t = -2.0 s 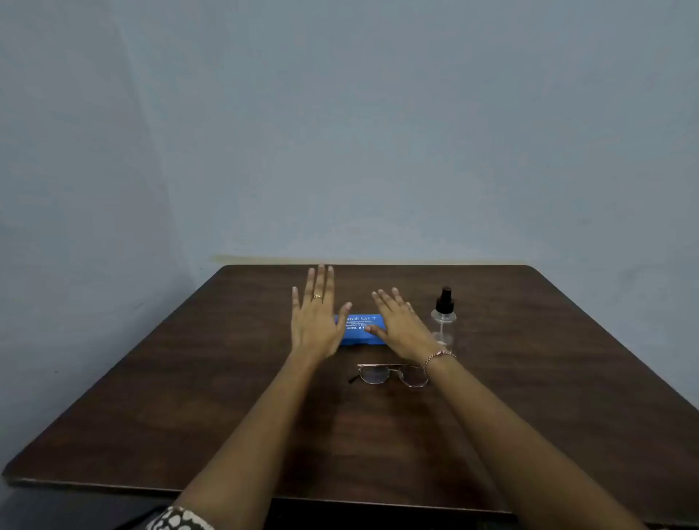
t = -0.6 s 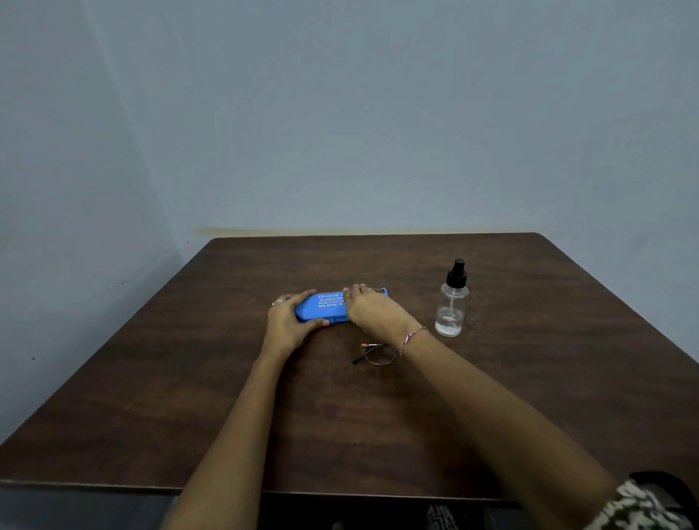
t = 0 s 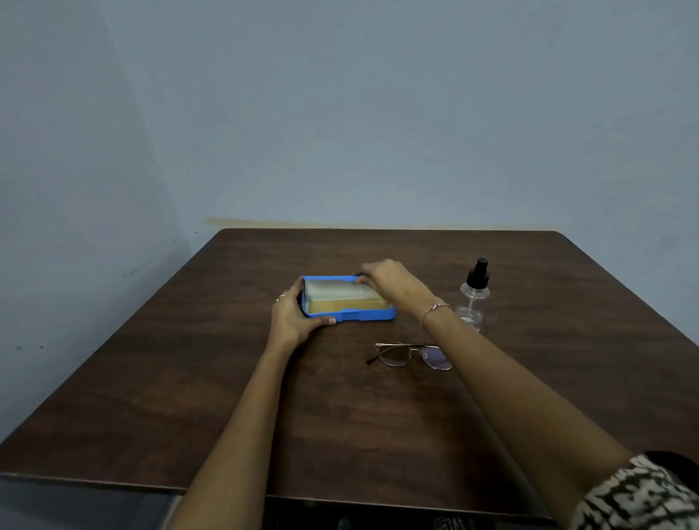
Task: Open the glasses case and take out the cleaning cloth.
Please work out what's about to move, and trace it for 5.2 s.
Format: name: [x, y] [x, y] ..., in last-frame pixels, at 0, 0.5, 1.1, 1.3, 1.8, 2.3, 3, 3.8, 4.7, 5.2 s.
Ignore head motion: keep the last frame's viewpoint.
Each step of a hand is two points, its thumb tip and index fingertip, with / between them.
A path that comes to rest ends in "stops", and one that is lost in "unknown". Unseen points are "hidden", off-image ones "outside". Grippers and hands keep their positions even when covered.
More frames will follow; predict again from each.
yellow cleaning cloth: [348, 306] [348, 306] [348, 306] [348, 306] [348, 306] [350, 296] [351, 295] [354, 290] [342, 310] [314, 330]
left hand: [336, 321]/[306, 279] [334, 318]/[303, 282] [324, 297]/[295, 283] [314, 288]/[314, 293] [314, 293]/[318, 289] [317, 297]/[324, 296] [312, 302]/[322, 296] [312, 298]/[321, 293] [327, 310]/[322, 291] [311, 308]/[300, 294]
right hand: [357, 276]/[357, 269] [359, 261]/[359, 263] [367, 277]/[368, 273] [387, 296]/[369, 291] [390, 293]/[379, 292] [389, 290]/[379, 290] [385, 288]/[377, 287] [367, 283]/[364, 272] [352, 274]/[344, 259] [325, 303]/[322, 293]

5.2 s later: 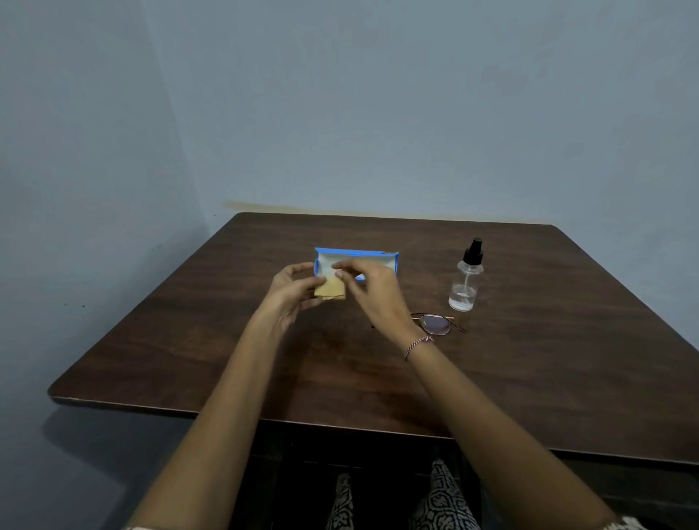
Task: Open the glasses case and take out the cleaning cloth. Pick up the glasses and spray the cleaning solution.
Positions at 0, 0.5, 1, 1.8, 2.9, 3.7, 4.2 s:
yellow cleaning cloth: [331, 286] [320, 301] [322, 315] stops
metal-framed glasses: [421, 323] [421, 323] [421, 323] [418, 323] [419, 321] [414, 344] [414, 342]
left hand: [325, 277]/[315, 266] [318, 305]/[321, 287] [316, 310]/[314, 296] [389, 307]/[387, 310] [379, 301]/[379, 296] [375, 339]/[372, 339] [370, 292]/[367, 303]
right hand: [338, 271]/[335, 263] [327, 303]/[328, 283] [333, 311]/[334, 292] [453, 321]/[449, 316] [460, 318]/[459, 313] [450, 340]/[450, 338] [469, 303]/[469, 303]

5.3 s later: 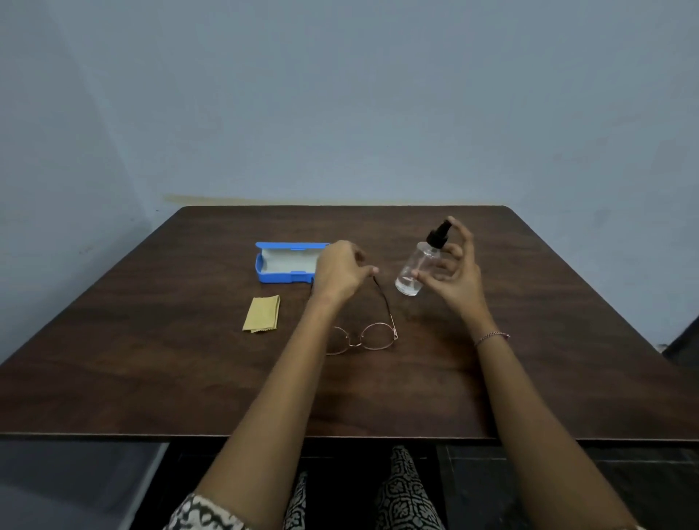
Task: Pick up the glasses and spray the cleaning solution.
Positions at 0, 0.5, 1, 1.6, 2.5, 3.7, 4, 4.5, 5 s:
metal-framed glasses: [356, 338] [354, 337] [377, 339] [393, 284] [381, 258] [383, 247] [398, 247] [390, 236] [387, 239]
clear spray bottle with black nozzle: [422, 260] [429, 253] [442, 251] [485, 263] [421, 278] [432, 273] [425, 275] [445, 271] [456, 270]
left hand: [378, 269]/[361, 259] [321, 319]/[301, 319] [338, 329]/[337, 329] [366, 259]/[368, 259] [353, 234]/[353, 223] [345, 241]/[345, 244] [358, 242]/[357, 248] [352, 235]/[351, 242] [348, 236]/[346, 242]
right hand: [410, 273]/[449, 218] [418, 268]/[464, 216] [431, 262]/[477, 215] [479, 249]/[501, 213] [406, 282]/[405, 239] [417, 272]/[423, 229] [409, 274]/[415, 230] [431, 268]/[440, 226] [441, 262]/[456, 225]

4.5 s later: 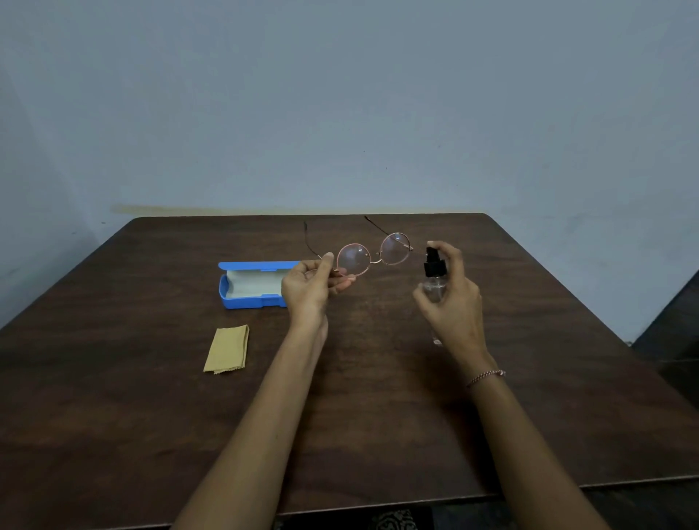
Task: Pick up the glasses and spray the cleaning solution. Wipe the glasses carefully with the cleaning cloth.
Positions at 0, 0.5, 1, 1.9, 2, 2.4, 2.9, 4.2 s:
yellow cleaning cloth: [227, 350] [227, 350] [227, 350] [227, 350] [224, 351] [229, 354] [314, 291] [310, 281]
metal-framed glasses: [375, 255] [371, 258] [364, 258] [221, 247] [219, 249] [233, 256] [300, 269] [324, 276]
left hand: [331, 254]/[329, 261] [326, 255]/[325, 261] [318, 254]/[315, 260] [157, 245]/[155, 256] [155, 245]/[153, 255] [172, 253]/[170, 259] [249, 249]/[250, 260] [289, 253]/[286, 261]
right hand: [420, 289]/[430, 243] [431, 282]/[447, 242] [415, 281]/[453, 231] [224, 330]/[231, 322] [220, 337]/[229, 323] [221, 348]/[232, 333] [311, 287]/[306, 272] [314, 289]/[313, 271]

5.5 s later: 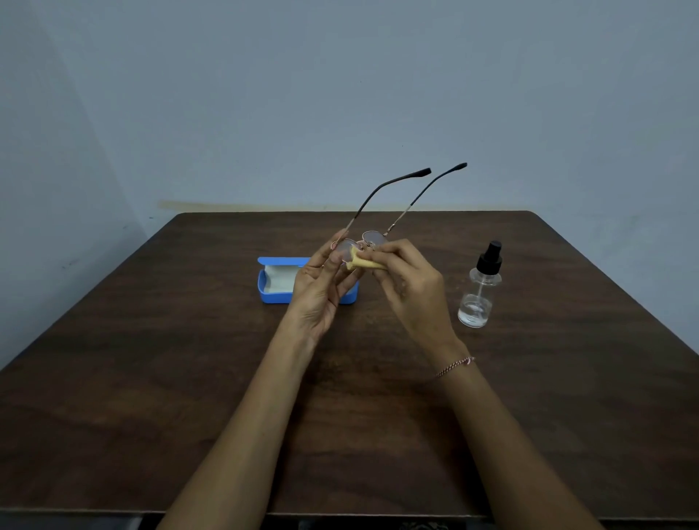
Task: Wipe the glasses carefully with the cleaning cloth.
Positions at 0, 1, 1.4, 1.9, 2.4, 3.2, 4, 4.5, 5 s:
yellow cleaning cloth: [364, 260] [362, 261] [362, 262] [354, 264] [384, 243] [365, 259] [357, 254] [355, 251] [367, 249]
metal-framed glasses: [362, 244] [356, 246] [358, 247] [356, 243] [364, 252] [359, 246] [364, 258] [364, 265] [363, 259]
left hand: [343, 252]/[348, 234] [347, 253]/[347, 234] [348, 257]/[349, 235] [343, 255]/[345, 233] [348, 256]/[351, 234] [351, 261]/[353, 233] [356, 269]/[366, 252] [361, 272]/[366, 256] [358, 269]/[365, 245]
right hand: [373, 267]/[367, 247] [373, 269]/[361, 246] [372, 268]/[363, 247] [370, 270]/[352, 248] [385, 249]/[389, 234] [369, 264]/[365, 245] [377, 265]/[356, 247] [381, 262]/[354, 243] [386, 261]/[370, 234]

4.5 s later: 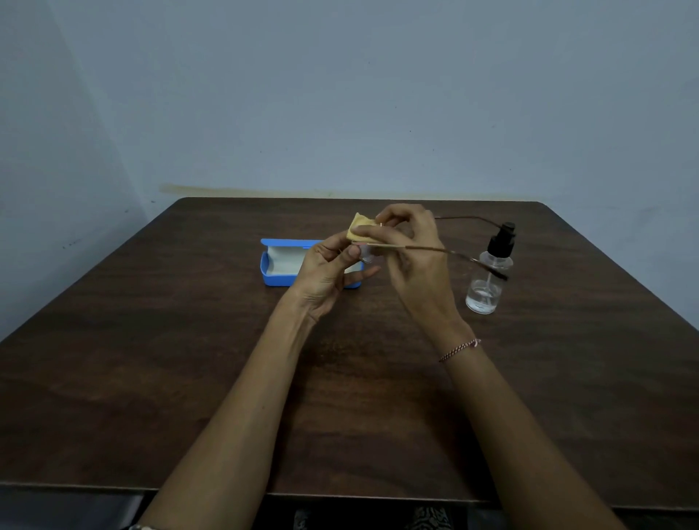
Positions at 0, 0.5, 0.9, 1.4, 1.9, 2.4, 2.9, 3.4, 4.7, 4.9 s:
yellow cleaning cloth: [363, 227] [375, 228] [376, 232] [371, 240] [364, 235] [353, 238] [346, 230] [353, 234] [369, 229] [367, 236]
metal-framed glasses: [371, 242] [371, 235] [368, 231] [367, 224] [366, 226] [361, 220] [357, 215] [355, 212] [367, 215] [362, 213]
left hand: [369, 248]/[374, 234] [366, 244]/[373, 223] [365, 241]/[370, 219] [365, 241]/[365, 216] [362, 240]/[365, 215] [352, 227]/[354, 210] [340, 219]/[342, 207] [344, 223]/[345, 201] [362, 237]/[362, 204] [352, 233]/[354, 203]
right hand: [389, 241]/[361, 219] [394, 241]/[378, 212] [384, 244]/[375, 214] [374, 251]/[369, 228] [367, 248]/[360, 218] [353, 249]/[351, 218] [358, 250]/[345, 218] [368, 247]/[355, 223] [374, 246]/[365, 212] [372, 249]/[366, 224]

